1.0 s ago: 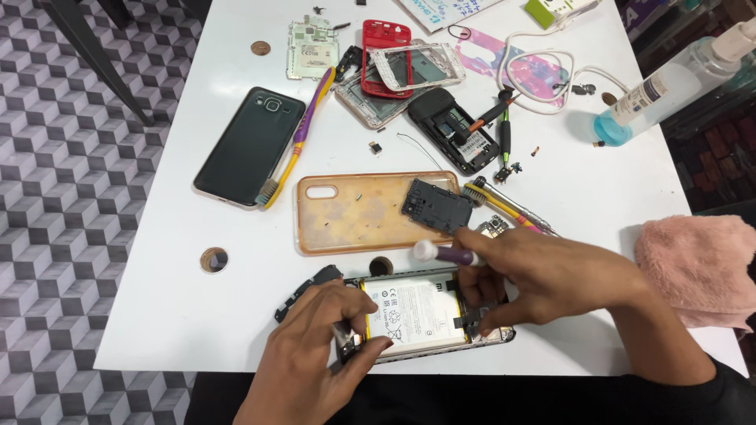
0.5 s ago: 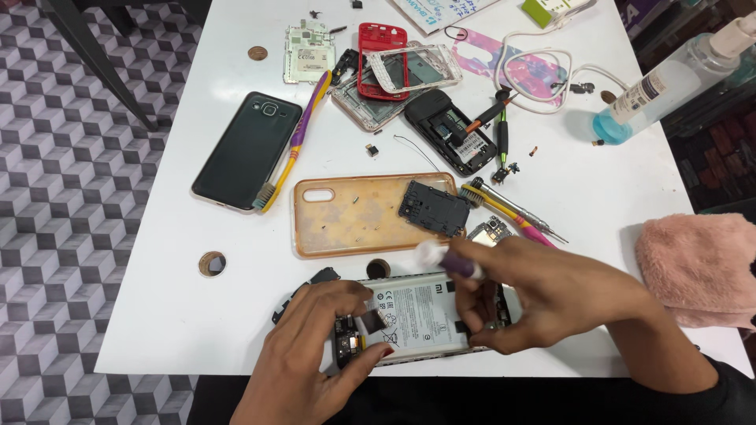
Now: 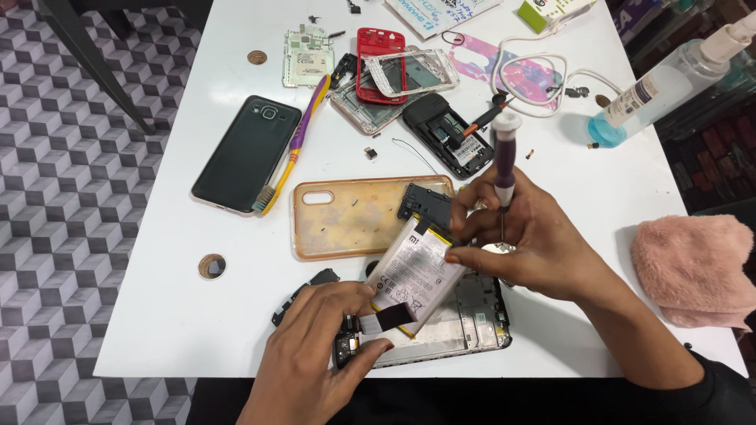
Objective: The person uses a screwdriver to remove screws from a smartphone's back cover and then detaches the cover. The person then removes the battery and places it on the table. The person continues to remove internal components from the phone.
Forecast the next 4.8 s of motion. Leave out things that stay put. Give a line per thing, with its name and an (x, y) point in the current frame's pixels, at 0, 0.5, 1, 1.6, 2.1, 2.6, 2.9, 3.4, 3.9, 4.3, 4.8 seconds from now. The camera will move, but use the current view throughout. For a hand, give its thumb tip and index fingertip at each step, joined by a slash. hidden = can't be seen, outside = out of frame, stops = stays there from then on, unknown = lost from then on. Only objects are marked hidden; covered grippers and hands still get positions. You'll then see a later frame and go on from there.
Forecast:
white phone battery with yellow edges: (413, 274) (566, 165) (579, 186) (551, 195) (530, 177) stops
purple and white screwdriver: (504, 171) (706, 68) (635, 80) (557, 127) (529, 157) (496, 154) stops
pink and yellow toothbrush: (518, 230) (518, 230) (518, 230) (518, 230) (518, 230) (544, 235) (541, 232) (539, 231) (537, 228) stops
left hand: (385, 345)/(363, 304) (387, 337)/(375, 309) (379, 363)/(358, 304) (378, 365)/(368, 323) (405, 357)/(396, 343) (449, 408)/(446, 394) (448, 420)/(449, 406) outside/(428, 422) (254, 377)/(258, 364) (330, 352)/(317, 318) (350, 372)/(340, 339)
right hand: (459, 256)/(480, 203) (611, 118)/(666, 92) (590, 138)/(618, 109) (540, 143)/(566, 144) (553, 151)/(561, 144) (519, 208)/(530, 192) (532, 257)/(551, 232) (537, 239)/(546, 225) stops

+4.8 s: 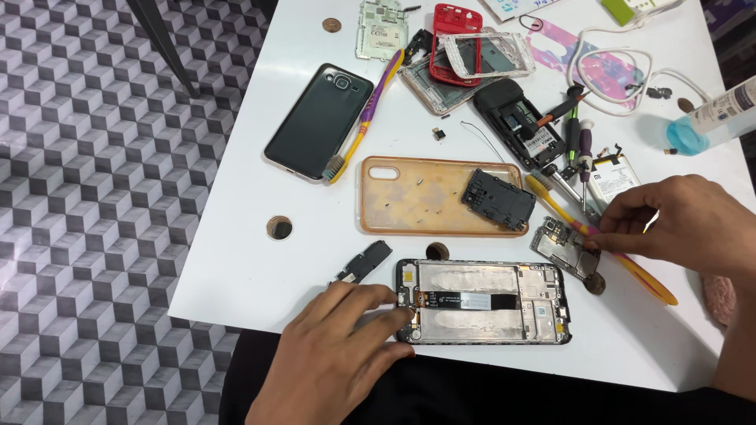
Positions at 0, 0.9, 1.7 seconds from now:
pink and yellow toothbrush: (597, 236) (604, 217) (556, 212)
left hand: (406, 353)/(399, 320) (411, 337)/(410, 303) (427, 353)/(423, 310)
right hand: (596, 246)/(611, 236) (617, 226)/(593, 226) (562, 216)/(543, 224)

